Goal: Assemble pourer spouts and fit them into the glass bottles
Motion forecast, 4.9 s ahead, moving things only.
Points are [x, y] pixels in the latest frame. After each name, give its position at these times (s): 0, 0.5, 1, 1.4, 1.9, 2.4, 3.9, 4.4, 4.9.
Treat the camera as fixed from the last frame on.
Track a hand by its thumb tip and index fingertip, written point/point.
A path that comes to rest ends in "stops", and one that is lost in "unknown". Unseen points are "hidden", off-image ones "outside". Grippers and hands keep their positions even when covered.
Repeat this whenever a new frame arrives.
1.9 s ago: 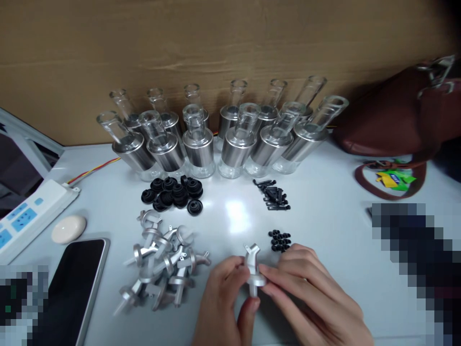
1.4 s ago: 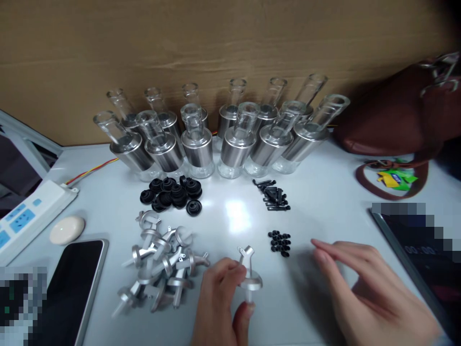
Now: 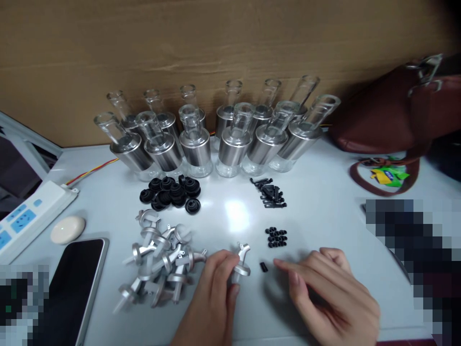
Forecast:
silver pourer spout: [241, 264] [241, 263] [243, 264] [246, 267] [249, 271] [247, 272] [238, 263] [246, 271] [248, 275]
small black nozzle insert: [264, 266] [268, 264] [275, 257] [264, 253] [267, 260] [266, 259] [255, 252] [263, 259] [267, 266]
left hand: [226, 281]/[239, 259] [227, 280]/[239, 259] [228, 281]/[240, 258] [226, 285]/[237, 259] [229, 291]/[237, 262] [230, 295]/[237, 262] [213, 283]/[226, 246] [228, 291]/[236, 255] [229, 297]/[236, 256]
right hand: [289, 269]/[274, 267] [268, 265]/[270, 264] [277, 262]/[274, 262] [273, 264]/[266, 258] [276, 271]/[271, 261] [278, 275]/[267, 269] [271, 281]/[255, 259] [271, 269]/[261, 261] [276, 268]/[265, 263]

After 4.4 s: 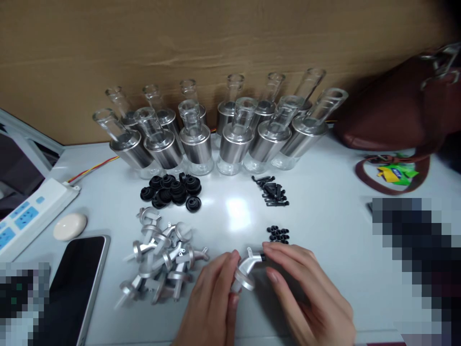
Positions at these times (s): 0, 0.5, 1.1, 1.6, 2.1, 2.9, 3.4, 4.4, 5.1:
silver pourer spout: [246, 269] [248, 274] [250, 276] [248, 286] [249, 288] [249, 291] [250, 292] [257, 301] [253, 294]
small black nozzle insert: [264, 258] [268, 265] [271, 268] [268, 274] [273, 279] [276, 287] [278, 289] hidden [278, 289]
left hand: [228, 289]/[237, 254] [230, 295]/[236, 254] [230, 298]/[237, 256] [239, 309]/[239, 274] [245, 314]/[237, 268] [246, 307]/[244, 306] [243, 303]/[247, 299] [242, 301]/[251, 292] [250, 322]/[244, 316]
right hand: [273, 268]/[262, 260] [278, 267]/[266, 262] [274, 271]/[260, 265] [271, 275]/[257, 271] [275, 279]/[261, 279] [275, 284]/[264, 287] [278, 289]/[264, 298] unknown

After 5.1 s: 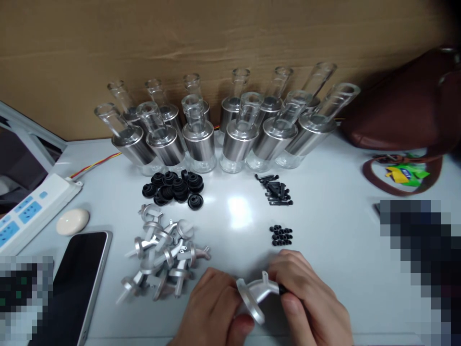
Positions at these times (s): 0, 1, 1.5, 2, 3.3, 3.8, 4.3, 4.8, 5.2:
silver pourer spout: [255, 294] [262, 308] [280, 332] [271, 202] [259, 214] [264, 227] [265, 232] [253, 221] [255, 217]
small black nozzle insert: [282, 289] [296, 313] [330, 341] hidden hidden hidden hidden hidden hidden
black rubber stopper: hidden hidden hidden hidden [238, 213] [248, 229] [251, 233] [245, 225] [253, 228]
left hand: [252, 323]/[246, 315] [243, 314]/[252, 298] outside/[243, 323] [188, 185]/[186, 175] [229, 220]/[234, 203] [244, 237]/[254, 227] [248, 240]/[259, 221] [245, 234]/[252, 224] [247, 234]/[260, 218]
right hand: [287, 289]/[275, 301] [301, 313]/[290, 335] outside [283, 204]/[266, 205] [271, 218]/[258, 218] [272, 228]/[258, 231] [262, 230]/[252, 244] [249, 229]/[234, 212] [254, 237]/[244, 224]

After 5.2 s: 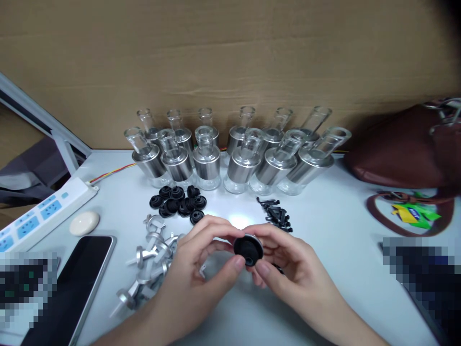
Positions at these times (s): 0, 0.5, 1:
silver pourer spout: [251, 240] [247, 249] [241, 255]
black rubber stopper: [248, 251] [247, 259] [241, 266]
left hand: [242, 255]/[253, 242] [242, 268]/[251, 246] [232, 283]/[223, 256]
right hand: [248, 260]/[241, 246] [250, 271]/[237, 253] [255, 286]/[233, 267]

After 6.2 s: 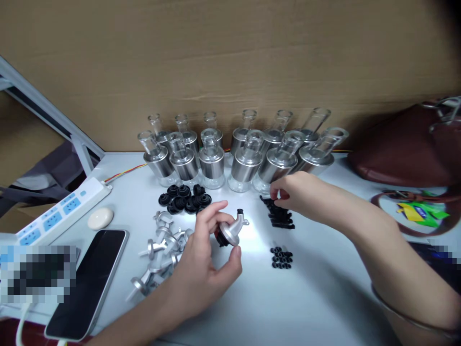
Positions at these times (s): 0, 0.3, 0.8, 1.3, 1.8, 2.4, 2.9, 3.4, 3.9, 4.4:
silver pourer spout: [232, 231] [227, 231] [227, 236] [224, 236] [222, 235] [223, 237] [221, 239] [221, 242] [223, 245] [223, 247]
small black nozzle insert: [240, 211] [239, 216] [238, 224] [237, 222] [234, 220] [236, 223] [237, 226] hidden hidden hidden
black rubber stopper: [221, 235] [217, 235] [215, 237] [213, 240] [211, 238] [212, 239] [210, 240] [209, 242] [211, 246] [212, 248]
black spout flap lever: hidden [274, 202] [265, 231] [250, 239] [244, 236] [248, 239] [242, 235] [239, 239] [243, 240] [242, 243]
left hand: [233, 246]/[227, 205] [228, 250]/[228, 206] [233, 236]/[245, 220] [249, 249]/[230, 207] [237, 240]/[228, 207] [250, 249]/[229, 208] [241, 244]/[226, 207] [243, 248]/[223, 212] [243, 255]/[222, 219] [243, 257]/[226, 219]
right hand: [283, 200]/[278, 205] [283, 200]/[282, 206] [253, 215]/[257, 222] [240, 219]/[242, 229] [235, 218]/[238, 227] [229, 222]/[242, 229] [237, 225]/[240, 237] [239, 235]/[240, 239] [244, 241]/[247, 245] [243, 244]/[246, 246]

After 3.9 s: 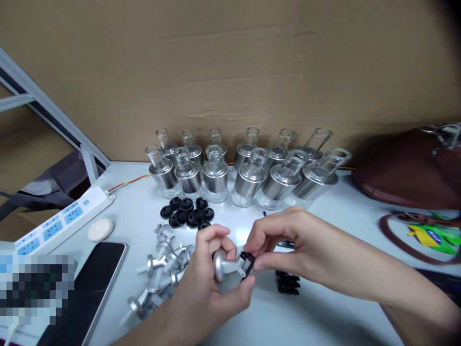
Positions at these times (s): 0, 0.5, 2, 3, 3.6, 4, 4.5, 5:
silver pourer spout: [226, 266] [226, 269] [250, 166] [260, 252] [250, 203] [253, 199] [253, 201] [254, 204]
black rubber stopper: [214, 266] [214, 269] hidden hidden [249, 214] [249, 211] [249, 213] [251, 218]
black spout flap lever: [248, 262] [247, 266] [257, 163] [270, 229] [253, 188] [256, 179] [256, 182] [252, 186]
glass bottle with steel sleeve: [249, 181] [249, 181] [249, 181] [245, 263] [245, 263] [242, 258] [243, 262] [243, 263]
left hand: [248, 278]/[226, 237] [247, 281]/[229, 238] [234, 257]/[220, 225] [258, 288]/[241, 232] [269, 286]/[246, 241] [263, 277]/[242, 233] [262, 279]/[239, 220] [262, 276]/[238, 220]
right hand: [248, 264]/[252, 268] [248, 267]/[251, 270] [262, 157]/[266, 167] [278, 218]/[253, 231] [248, 192]/[239, 208] [257, 191]/[237, 197] [218, 223]/[235, 198] [239, 211]/[240, 205]

